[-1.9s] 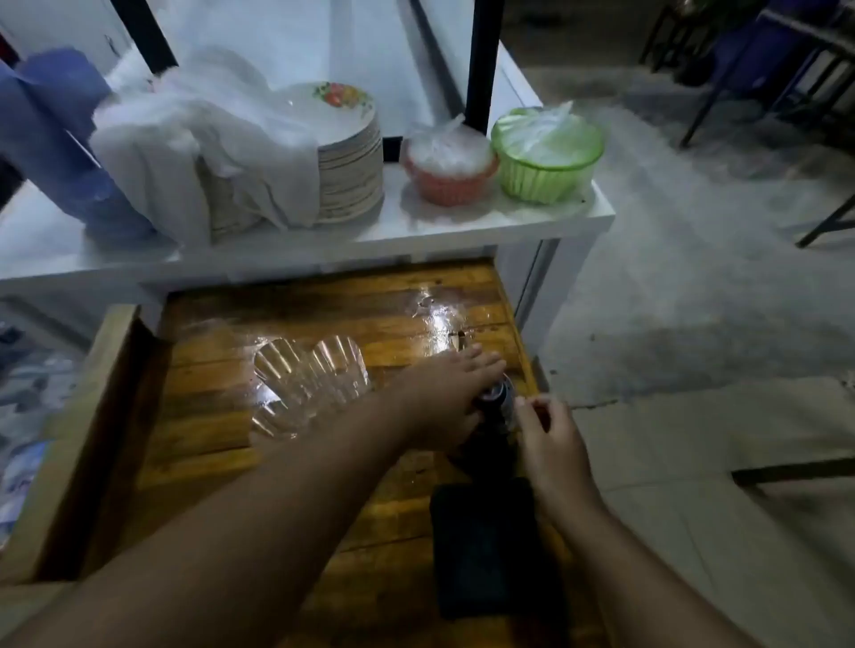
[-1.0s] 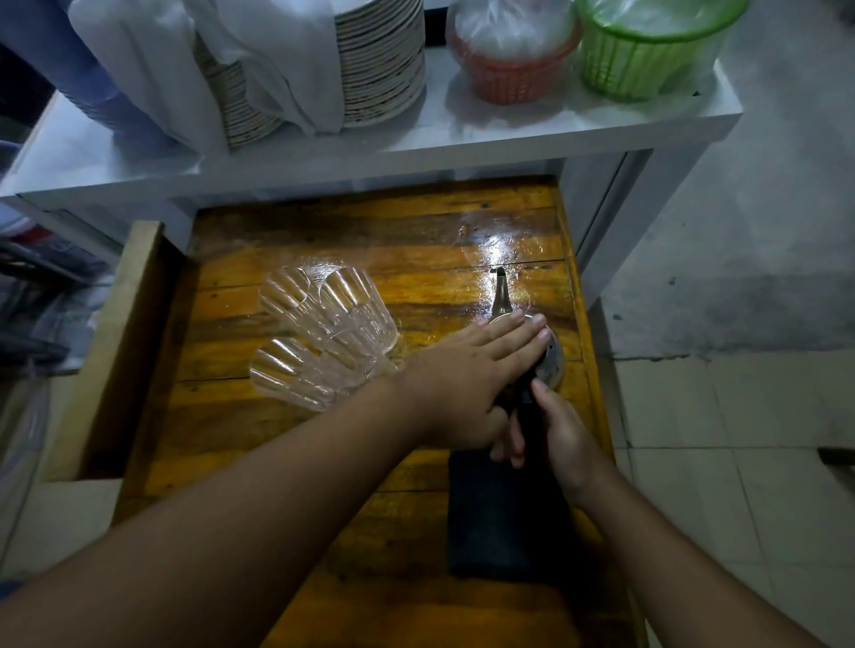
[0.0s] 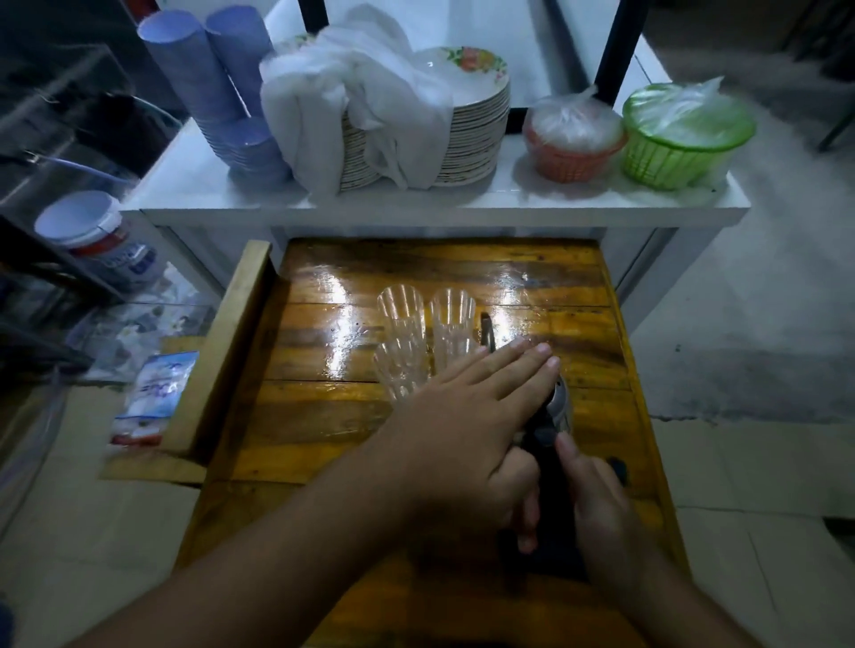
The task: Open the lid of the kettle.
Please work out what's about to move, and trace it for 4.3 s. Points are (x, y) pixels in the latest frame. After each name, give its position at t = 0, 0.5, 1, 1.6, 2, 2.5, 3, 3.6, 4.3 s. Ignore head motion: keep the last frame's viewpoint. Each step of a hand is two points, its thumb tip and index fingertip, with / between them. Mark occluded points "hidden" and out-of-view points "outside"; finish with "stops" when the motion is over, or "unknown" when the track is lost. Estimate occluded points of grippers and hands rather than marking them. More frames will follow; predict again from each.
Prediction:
steel kettle with black handle: (537, 448) (419, 472) (402, 479) (383, 489) (383, 491) (387, 495) (389, 499) (390, 502) (400, 503)
left hand: (526, 444)/(555, 351) (404, 465)/(437, 381) (390, 449)/(422, 374) (391, 427)/(418, 370) (392, 426)/(417, 367) (399, 425)/(418, 364) (398, 423)/(418, 364) (398, 420)/(419, 362) (407, 447)/(428, 379)
right hand: (547, 430)/(505, 519) (436, 453)/(402, 554) (414, 434)/(390, 539) (407, 423)/(388, 535) (406, 420)/(388, 535) (408, 421)/(389, 534) (405, 420)/(390, 534) (403, 418)/(387, 532) (423, 443)/(396, 557)

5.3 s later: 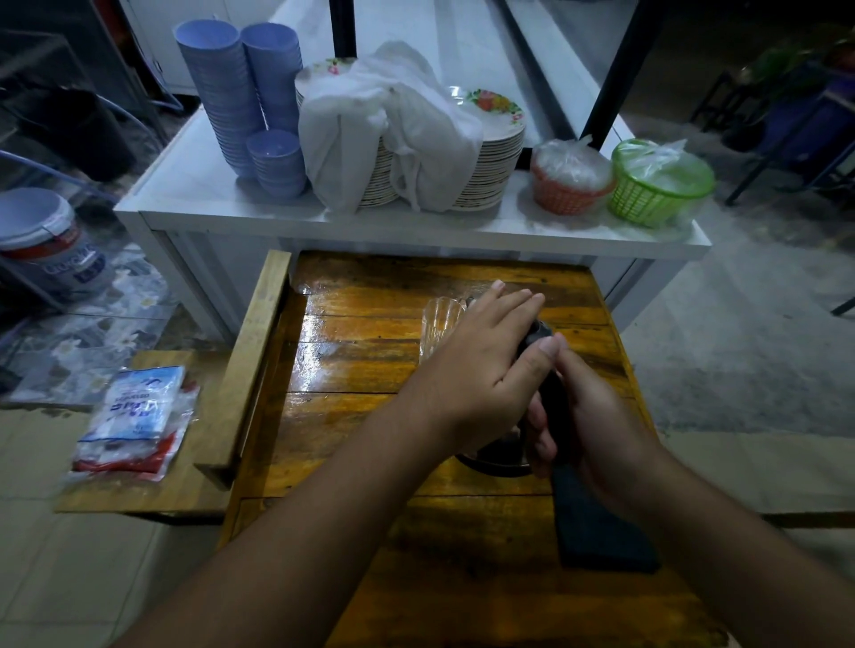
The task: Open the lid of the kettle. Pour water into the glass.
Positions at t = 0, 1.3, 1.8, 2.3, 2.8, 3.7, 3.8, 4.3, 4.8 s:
steel kettle with black handle: (512, 414) (499, 374) (492, 375) (489, 372) (489, 371) (490, 376) (488, 385) (501, 391) (558, 425)
left hand: (544, 339)/(537, 295) (513, 234)/(508, 297) (508, 233)/(504, 299) (505, 234)/(501, 300) (508, 233)/(500, 299) (513, 234)/(504, 296) (515, 240)/(506, 299) (529, 235)/(527, 296) (582, 271)/(579, 332)
right hand: (550, 334)/(529, 426) (516, 290)/(508, 359) (512, 293)/(491, 349) (500, 300)/(483, 343) (497, 302)/(486, 338) (508, 310)/(492, 349) (514, 315)/(497, 359) (559, 357)/(540, 407) (616, 399)/(600, 455)

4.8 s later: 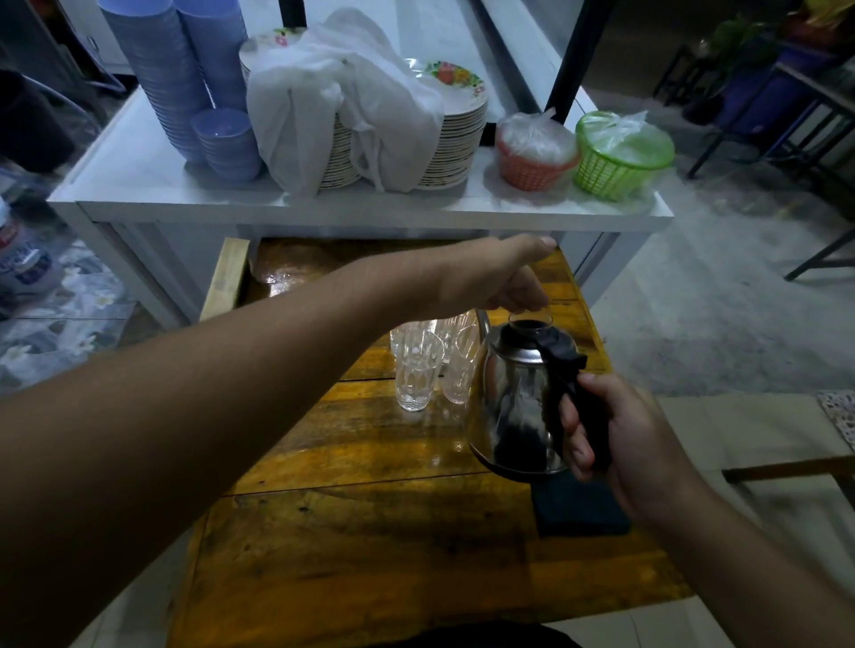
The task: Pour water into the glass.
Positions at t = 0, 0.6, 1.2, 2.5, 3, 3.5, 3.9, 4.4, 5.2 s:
steel kettle with black handle: (524, 399) (543, 429) (543, 420) (551, 401) (552, 412) (546, 426) (540, 427) (548, 366) (532, 339)
left hand: (541, 242)/(543, 305) (562, 282)/(543, 337) (563, 268)/(540, 327) (561, 246)/(537, 313) (564, 266)/(535, 323) (575, 277)/(547, 335) (582, 277)/(558, 344) (585, 200)/(567, 278) (547, 201)/(529, 262)
right hand: (580, 370)/(565, 426) (572, 380)/(561, 429) (562, 363)/(548, 402) (557, 329)/(544, 368) (562, 341)/(544, 385) (573, 377)/(552, 418) (580, 400)/(567, 446) (603, 327)/(583, 374) (553, 275)/(547, 300)

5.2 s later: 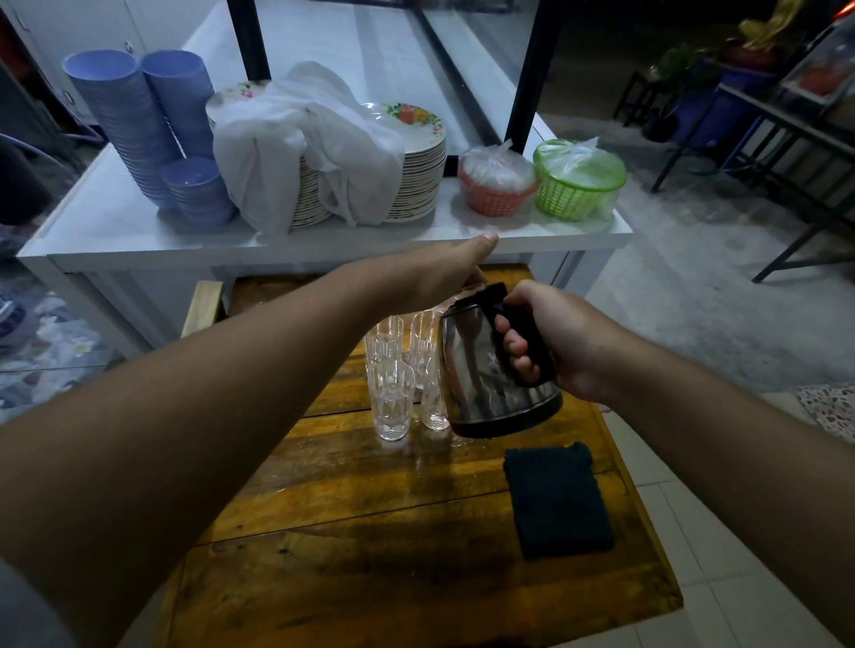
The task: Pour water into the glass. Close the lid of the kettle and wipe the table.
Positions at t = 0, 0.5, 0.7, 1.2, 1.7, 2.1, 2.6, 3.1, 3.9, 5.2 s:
steel kettle with black handle: (492, 363) (489, 356) (489, 355) (487, 348) (491, 341) (492, 338) (495, 327) (502, 335) (511, 335) (540, 395)
left hand: (494, 234)/(487, 289) (485, 236)/(469, 286) (483, 236)/(467, 285) (479, 229)/(459, 293) (470, 223)/(463, 275) (463, 216)/(462, 268) (459, 208)/(470, 264) (473, 217)/(479, 269) (496, 218)/(490, 261) (594, 392)/(571, 354)
right hand: (506, 302)/(499, 326) (491, 295)/(492, 311) (488, 295)/(490, 308) (482, 287)/(484, 298) (480, 279)/(484, 286) (479, 275)/(482, 279) (473, 262)/(477, 273) (489, 273)/(492, 287) (515, 278)/(518, 298) (575, 401)/(553, 405)

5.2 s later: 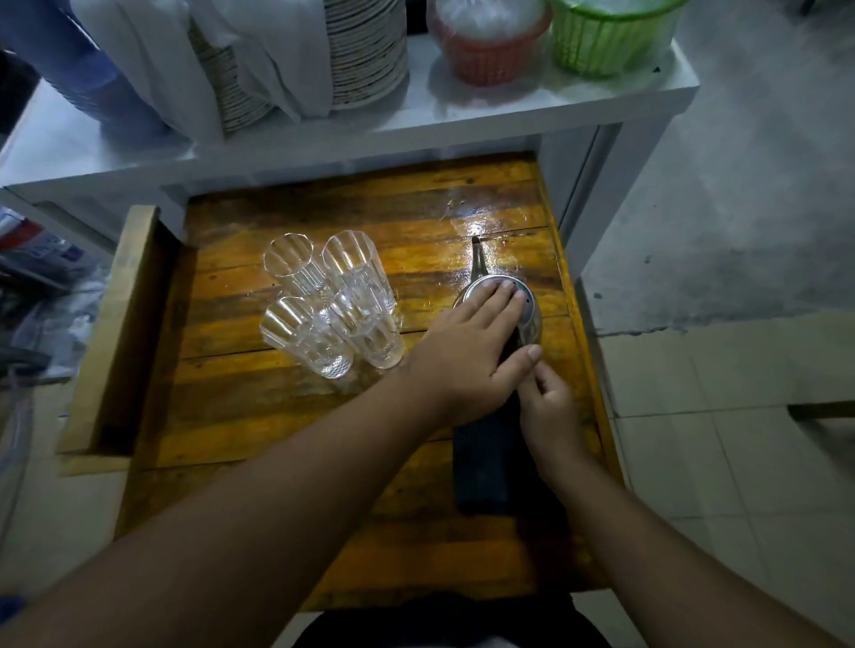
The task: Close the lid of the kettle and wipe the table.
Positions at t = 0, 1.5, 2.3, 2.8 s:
dark teal folded cloth: (497, 461) (420, 440) (354, 436) (415, 451)
left hand: (530, 345)/(519, 289) (308, 478)/(266, 412) (278, 456)/(254, 405) (319, 467)/(298, 410)
right hand: (519, 350)/(494, 354) (381, 454)/(396, 406) (317, 442)/(349, 396) (386, 461)/(412, 411)

